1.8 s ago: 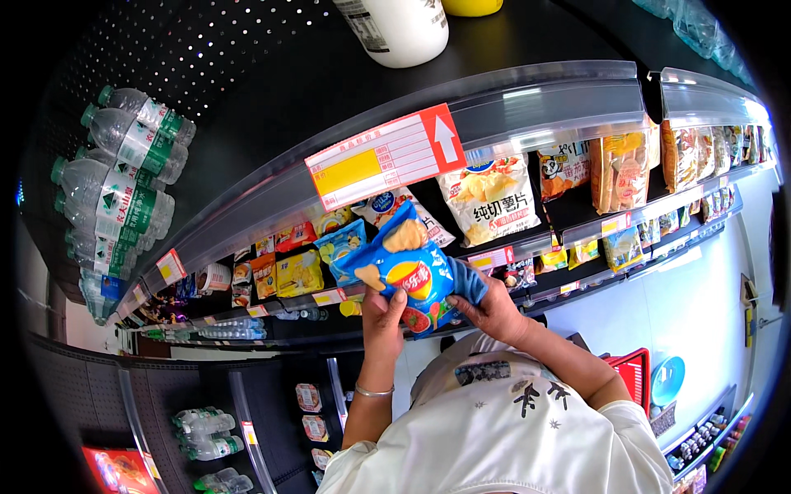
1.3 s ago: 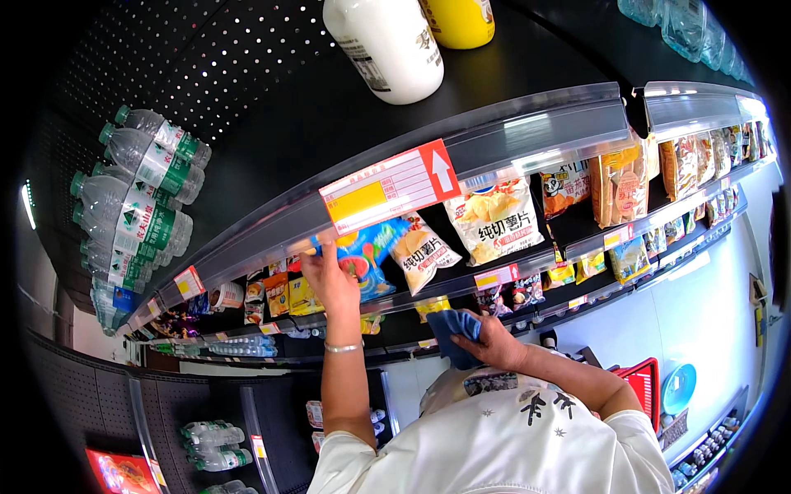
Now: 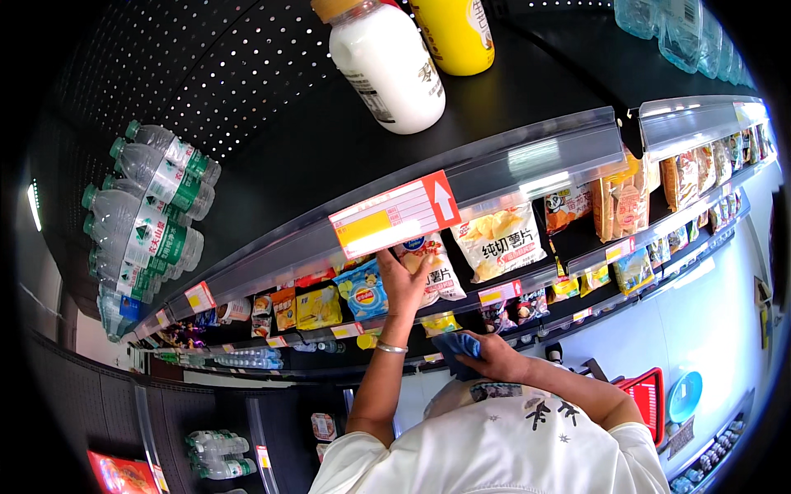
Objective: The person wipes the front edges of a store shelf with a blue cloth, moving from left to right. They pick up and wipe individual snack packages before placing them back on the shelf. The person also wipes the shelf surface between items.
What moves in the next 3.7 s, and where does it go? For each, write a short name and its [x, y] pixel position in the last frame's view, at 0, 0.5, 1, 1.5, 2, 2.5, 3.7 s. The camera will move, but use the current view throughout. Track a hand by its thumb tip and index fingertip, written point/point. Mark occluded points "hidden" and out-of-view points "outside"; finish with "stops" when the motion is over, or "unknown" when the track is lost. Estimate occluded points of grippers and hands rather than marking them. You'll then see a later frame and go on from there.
blue cloth: [457, 351] [458, 355] [461, 355] [461, 354] [457, 359] [458, 356] [481, 336]
left hand: [432, 256]/[384, 236] [432, 260]/[383, 242] [413, 224]/[384, 210] [386, 201]/[375, 195] [377, 206]/[368, 202] [451, 275]/[413, 246] [466, 258]/[439, 239]
right hand: [459, 360]/[455, 340] [458, 365]/[452, 343] [462, 362]/[458, 339] [463, 364]/[462, 343] [460, 368]/[457, 346] [460, 366]/[455, 346] [482, 350]/[477, 325]

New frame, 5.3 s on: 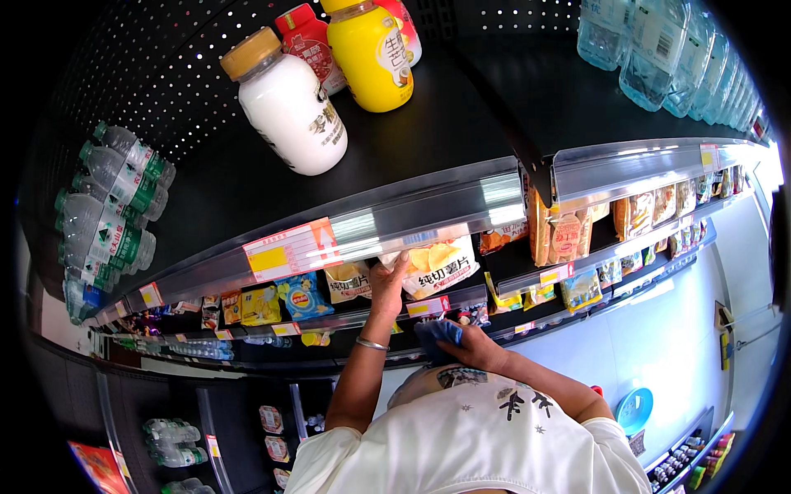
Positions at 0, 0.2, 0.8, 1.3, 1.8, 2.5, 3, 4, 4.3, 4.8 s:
blue cloth: [439, 337] [455, 325] [510, 286] [493, 290] [425, 335] [465, 285] [490, 294] [496, 300] [490, 305] [486, 312]
large white Copico chip bag: [434, 262] [428, 261] [449, 292] [432, 311] [436, 300] [433, 320] [430, 302] [392, 282] [361, 276] [417, 258]
left hand: [402, 254]/[403, 248] [391, 249]/[389, 241] [423, 287]/[431, 284] [417, 322]/[433, 304] [432, 326]/[436, 304] [421, 319]/[444, 304] [403, 305]/[424, 297] [386, 300]/[389, 294] [349, 286]/[348, 276] [396, 272]/[395, 265]
right hand: [441, 345]/[435, 330] [458, 329]/[454, 314] [487, 283]/[485, 276] [486, 281]/[480, 274] [415, 356]/[408, 308] [459, 299]/[463, 268] [471, 307]/[476, 280] [497, 298]/[500, 287] [489, 307]/[490, 293] [486, 313]/[486, 300]

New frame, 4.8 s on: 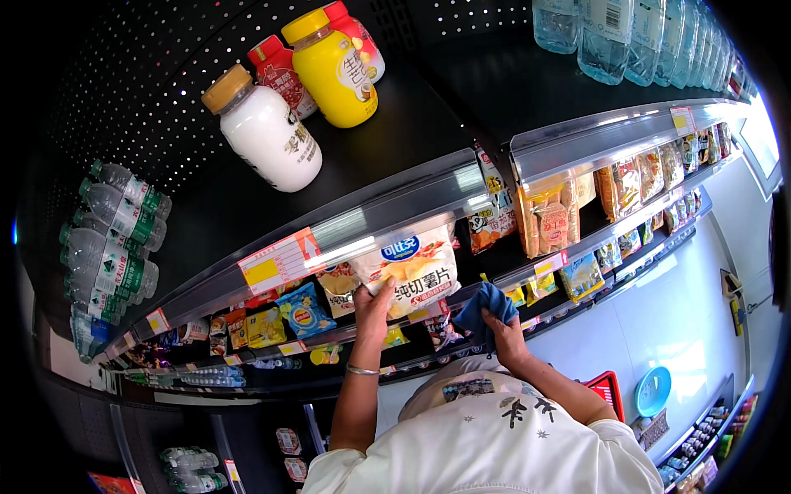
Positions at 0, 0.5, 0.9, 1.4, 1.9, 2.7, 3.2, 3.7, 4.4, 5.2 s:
blue cloth: [484, 310] [490, 312] [485, 316] [484, 314] [482, 313] [467, 314] [476, 281] [489, 306] [485, 265] [519, 287]
large white Copico chip bag: [409, 264] [437, 252] [462, 248] [462, 248] [462, 248] [462, 248] [462, 248] [462, 248] [456, 247] [489, 251]
clear and red snack bag: [411, 245] [411, 245] [411, 245] [391, 258] [396, 261] [337, 285] [406, 311] [419, 308] [353, 297] [399, 242]
left hand: [391, 280]/[390, 275] [418, 261]/[419, 254] [428, 264]/[412, 250] [401, 243]/[389, 232] [411, 238]/[400, 228] [353, 279]/[323, 272] [399, 330]/[393, 315] [397, 331]/[390, 312] [347, 313]/[330, 301] [377, 233]/[368, 224]
right hand: [484, 311]/[483, 299] [489, 311]/[487, 299] [483, 318]/[483, 302] [482, 316]/[484, 298] [480, 316]/[482, 300] [468, 318]/[466, 302] [476, 282]/[465, 277] [487, 296]/[467, 293] [488, 254]/[490, 251] [530, 274]/[525, 267]

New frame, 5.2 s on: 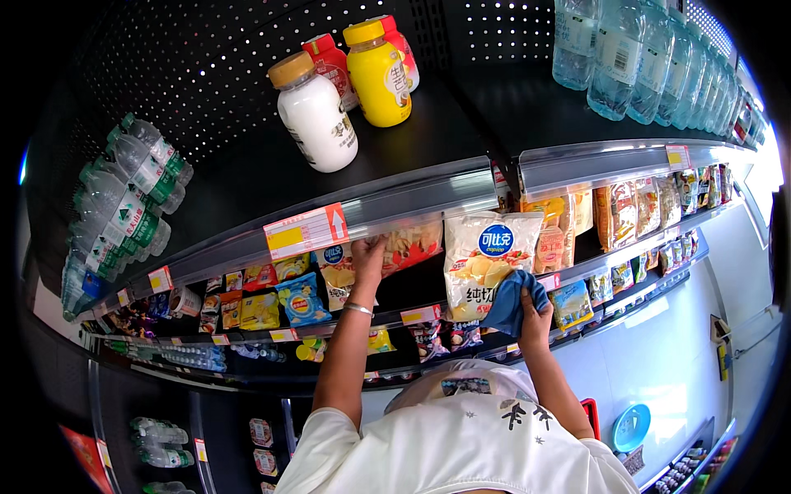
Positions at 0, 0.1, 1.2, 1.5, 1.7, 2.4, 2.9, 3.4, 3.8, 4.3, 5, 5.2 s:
blue cloth: [513, 303] [513, 306] [460, 298] [445, 321] [456, 317] [503, 310] [537, 302] [524, 327] [530, 329] [541, 306] [568, 276] [556, 279]
large white Copico chip bag: [489, 263] [488, 268] [415, 270] stops
clear and red snack bag: [408, 243] [411, 244] [450, 233] [450, 233] [450, 233] [450, 233] [450, 233] [450, 233] [450, 233] [450, 233] hidden hidden
white and red Easy Life snack bag: [505, 231] [505, 231] [505, 231] [505, 231] [505, 231] [505, 231] [505, 231] [505, 231] [505, 231] [493, 238] [508, 263] [500, 264]
left hand: [386, 235]/[379, 225] [387, 235]/[373, 225] [419, 326]/[411, 308] [452, 330]/[457, 314] [458, 315]/[467, 304] [505, 314]/[503, 305] [509, 298]/[509, 279] [541, 284]/[532, 250] [534, 270]/[530, 241] [467, 222]/[457, 213] [489, 279]/[479, 262] [482, 281]/[471, 261]
right hand: [525, 291]/[521, 284] [523, 294]/[519, 289] [464, 291]/[457, 289] [457, 307]/[439, 305] [470, 302]/[447, 302] [511, 304]/[497, 297] [543, 297]/[532, 287] [528, 319]/[520, 313] [534, 323]/[527, 316] [543, 307]/[535, 302] [562, 269]/[567, 248] [550, 275]/[551, 258]

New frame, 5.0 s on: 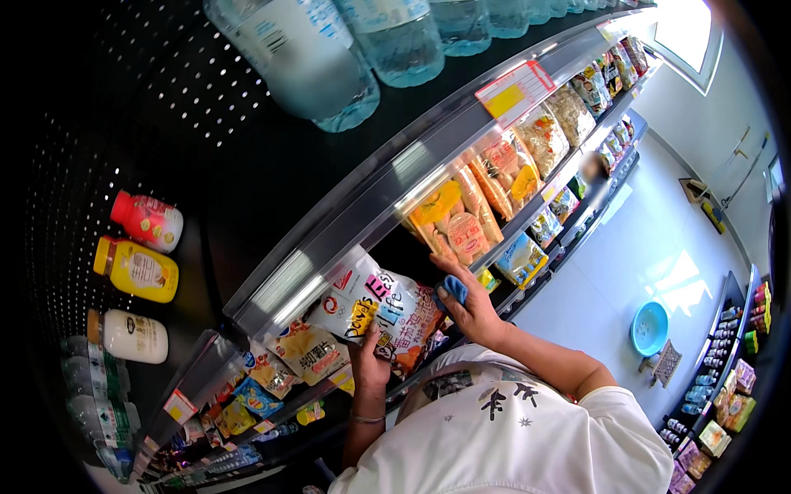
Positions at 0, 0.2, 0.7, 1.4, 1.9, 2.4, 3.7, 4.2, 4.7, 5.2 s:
blue cloth: [452, 291] [443, 297] [409, 305] [403, 291] [430, 272] [417, 288] [436, 355] [447, 347] [444, 343] [448, 338]
white and red Easy Life snack bag: [379, 310] [368, 319] [383, 306] [385, 329] [393, 323] [399, 335] [364, 289] [372, 288] [373, 282] [371, 276]
left hand: [375, 327]/[365, 308] [366, 336]/[352, 316] [403, 336]/[386, 317] [398, 336]/[383, 321] [393, 344]/[383, 321] [364, 342]/[380, 329] [320, 286]/[301, 280] [331, 255]/[322, 250] [342, 264]/[328, 260] [358, 274]/[318, 270]
right hand: [440, 289]/[439, 260] [432, 299]/[429, 275] [389, 356]/[366, 315] [402, 313]/[395, 270] [416, 273]/[401, 281] [413, 282]/[387, 295] [446, 326]/[425, 338] [457, 319]/[435, 332] [450, 318]/[435, 335] [456, 314]/[439, 333]

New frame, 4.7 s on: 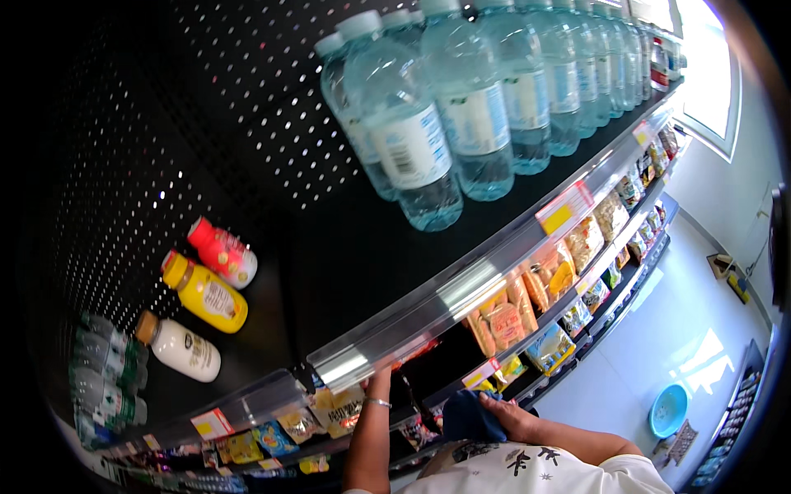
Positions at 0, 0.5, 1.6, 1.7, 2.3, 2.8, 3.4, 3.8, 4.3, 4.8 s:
blue cloth: [472, 415] [476, 411] [491, 404] [493, 405] [489, 408] [491, 407] [529, 333] [439, 378] [476, 350] [472, 365]
orange rice cracker pack: [501, 319] [501, 319] [496, 309] [496, 307] [498, 305] [496, 306] [492, 355] [467, 365] [439, 382] [440, 393]
left hand: [386, 333]/[373, 327] [403, 344]/[367, 334] [479, 329]/[466, 327] [479, 329]/[466, 328] [488, 326]/[468, 316] [489, 330]/[477, 319] [496, 379]/[482, 351] [481, 402]/[460, 374] [453, 403]/[435, 377] [424, 400]/[452, 383]
right hand: [483, 393]/[465, 408] [487, 391]/[468, 407] [503, 386]/[483, 404] [504, 385]/[483, 402] [503, 386]/[482, 403] [506, 385]/[483, 403] [522, 356]/[521, 316] [440, 412]/[427, 377] [471, 363]/[466, 344] [465, 381]/[469, 345]

